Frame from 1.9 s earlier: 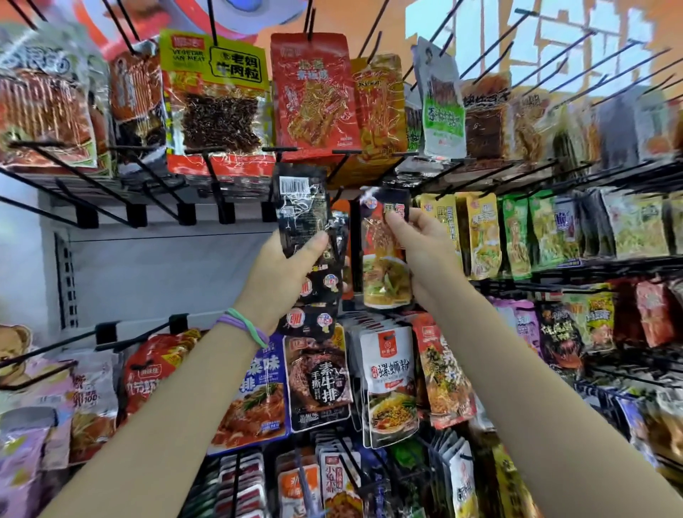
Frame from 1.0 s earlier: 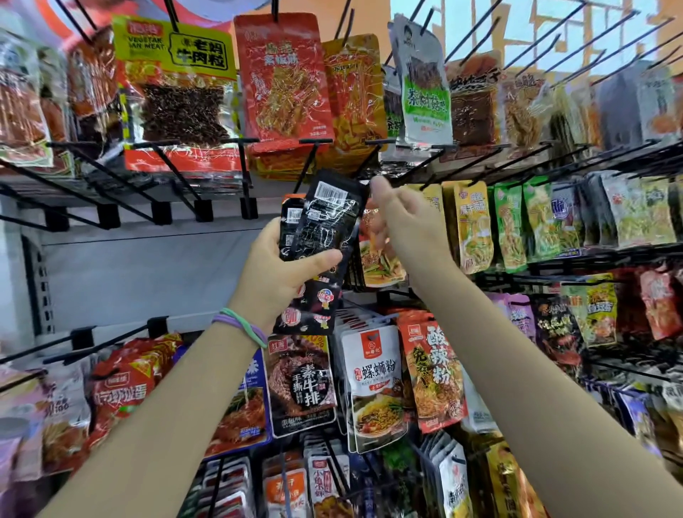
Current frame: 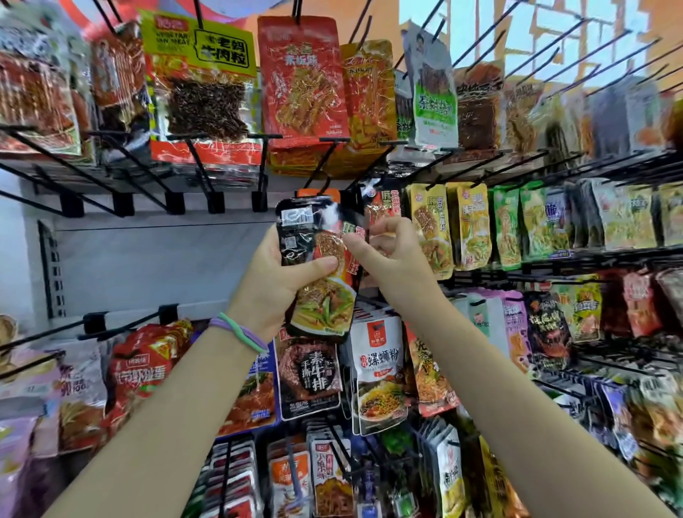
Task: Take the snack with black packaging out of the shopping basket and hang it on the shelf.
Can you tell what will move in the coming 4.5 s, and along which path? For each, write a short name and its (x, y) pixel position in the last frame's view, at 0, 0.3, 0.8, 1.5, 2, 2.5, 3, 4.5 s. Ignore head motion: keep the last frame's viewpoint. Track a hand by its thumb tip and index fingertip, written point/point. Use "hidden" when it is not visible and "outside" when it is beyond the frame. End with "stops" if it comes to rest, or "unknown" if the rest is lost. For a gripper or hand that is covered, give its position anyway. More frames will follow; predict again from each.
black snack packet: (331, 273) (365, 267) (394, 225) (380, 208) (380, 208) (380, 208) hidden hidden
black snack packet: (298, 246) (313, 262) (327, 243) (322, 236) (352, 270) (346, 239) (388, 217) (369, 233)
left hand: (332, 268)/(320, 233) (331, 239)/(321, 226) (336, 230)/(332, 217) (323, 225)/(321, 217) (350, 247)/(330, 220) (331, 224)/(353, 227) (377, 201)/(376, 213) (367, 237)/(361, 207)
right hand: (347, 236)/(368, 229) (368, 231)/(368, 224) (397, 170)/(394, 200) (342, 252)/(353, 257) (358, 221)/(362, 218) (360, 206)/(377, 207) (401, 166)/(423, 193) (390, 229)/(390, 212)

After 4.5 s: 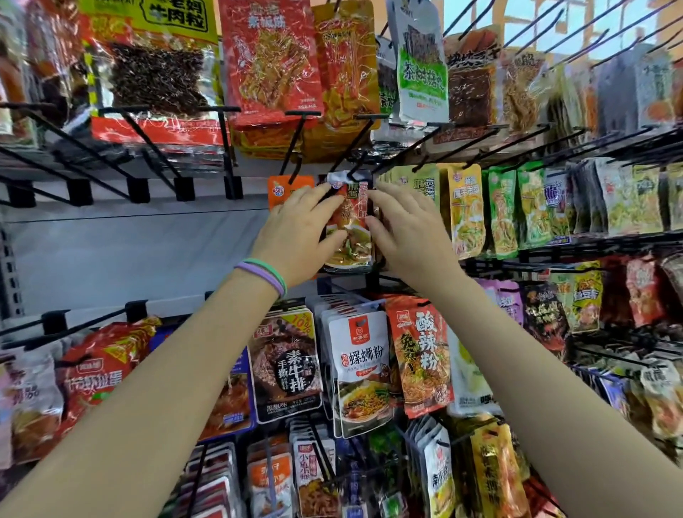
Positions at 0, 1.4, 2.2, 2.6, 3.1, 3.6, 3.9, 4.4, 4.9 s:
left hand: (346, 226)/(340, 192) outside outside outside outside outside outside outside outside
right hand: (371, 216)/(372, 198) outside outside outside outside outside outside outside outside

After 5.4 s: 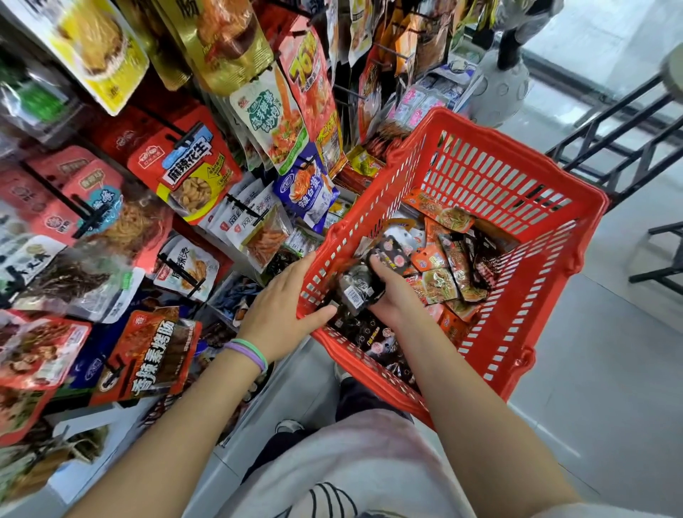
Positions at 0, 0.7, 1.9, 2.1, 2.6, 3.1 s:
black snack packet: (369, 276) (359, 268) (360, 268) (364, 267) (377, 296) (387, 294)
left hand: (335, 305)/(311, 247) (338, 303)/(312, 247) (335, 303)/(312, 247) (334, 303)/(312, 247) (338, 305)/(311, 247) (342, 330)/(308, 254)
right hand: (366, 261)/(357, 265) (350, 254)/(338, 259) (356, 253)/(342, 258) (351, 257)/(349, 260) (394, 315)/(391, 269) (371, 301)/(379, 282)

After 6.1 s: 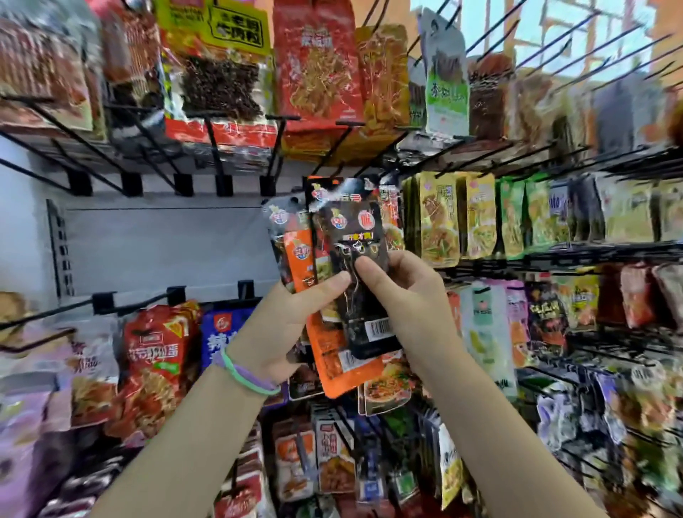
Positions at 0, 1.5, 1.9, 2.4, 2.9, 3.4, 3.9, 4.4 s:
black snack packet: (360, 272) (401, 209) (398, 210) (393, 194) (393, 194) hidden hidden hidden
black snack packet: (323, 230) (338, 204) (332, 204) (340, 201) (359, 211) (398, 202) (408, 204) (409, 204)
orange snack packet: (329, 320) (332, 264) (331, 266) (309, 257) (277, 239) (341, 241) (353, 244) (349, 243)
black snack packet: (286, 240) (291, 194) (284, 193) (281, 187) (234, 172) (300, 174) (312, 180) (305, 178)
left hand: (343, 272)/(346, 267) (346, 218)/(343, 217) (338, 221)/(336, 218) (332, 216)/(332, 210) (273, 202)/(295, 215) (340, 211)/(350, 204) (351, 216)/(358, 211) (347, 214)/(356, 208)
right hand: (357, 262)/(364, 273) (399, 197)/(401, 179) (396, 203)/(398, 186) (340, 209)/(349, 232) (365, 197)/(360, 205) (401, 185)/(400, 204) (413, 187)/(421, 172) (415, 188)/(417, 174)

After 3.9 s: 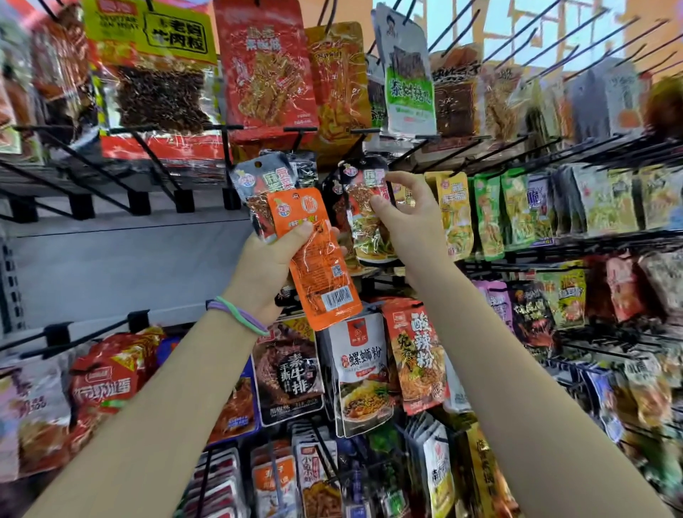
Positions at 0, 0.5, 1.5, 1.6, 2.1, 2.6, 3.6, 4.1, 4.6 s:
black snack packet: (369, 211) (370, 211) (359, 224) (359, 227) (351, 209) (351, 209) hidden hidden hidden
orange snack packet: (315, 257) (309, 257) (306, 252) (306, 252) (316, 242) (298, 238) (313, 228) (288, 240) (288, 240)
black snack packet: (264, 192) (253, 191) (248, 186) (248, 186) (245, 209) (228, 225) (207, 226) (217, 233) (310, 237)
left hand: (309, 228)/(318, 221) (303, 226)/(314, 219) (299, 221)/(306, 214) (299, 221)/(308, 215) (284, 203)/(288, 215) (266, 215)/(278, 219) (242, 204)/(246, 224) (265, 243)/(261, 234) (266, 220)/(267, 224)
right hand: (373, 193)/(381, 176) (376, 194)/(377, 179) (361, 203)/(358, 177) (355, 202)/(355, 188) (303, 240)/(310, 226) (297, 215)/(289, 195) (300, 178)/(302, 179) (268, 187)/(294, 199) (312, 218)/(312, 205)

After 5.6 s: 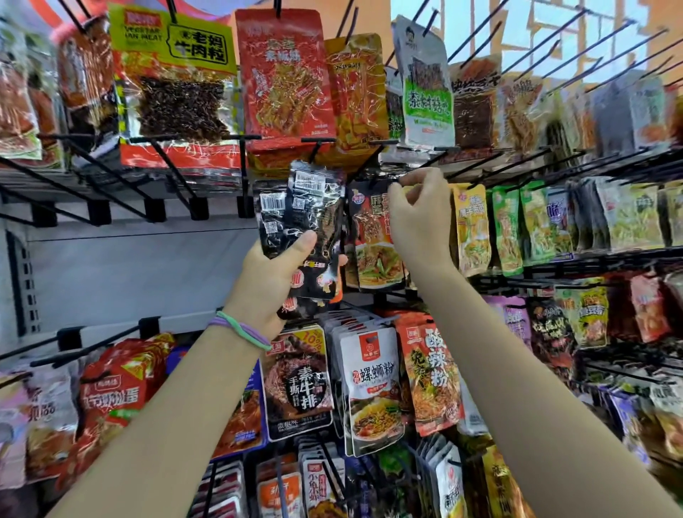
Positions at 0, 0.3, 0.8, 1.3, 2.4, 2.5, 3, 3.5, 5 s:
black snack packet: (377, 233) (374, 227) (366, 213) (366, 213) hidden hidden hidden hidden hidden
black snack packet: (316, 230) (368, 235) (318, 243) (325, 231) (373, 228) (386, 227) (381, 231) (381, 261) hidden
black snack packet: (276, 240) (297, 245) (295, 227) hidden (308, 236) (299, 237) (302, 245) (353, 237) (381, 237)
left hand: (324, 223)/(307, 227) (329, 239)/(324, 236) (326, 213)/(343, 236) (316, 228)/(258, 186) (313, 208)/(314, 244) (305, 211)/(309, 240) (311, 208)/(308, 207) (365, 238)/(339, 194) (361, 236)/(362, 201)
right hand: (391, 179)/(395, 186) (369, 189)/(371, 185) (328, 231)/(327, 224) (339, 274)/(341, 265) (378, 190)/(377, 189) (386, 174)/(385, 183) (384, 181)/(391, 192) (376, 199)/(379, 216) (383, 218)/(385, 196)

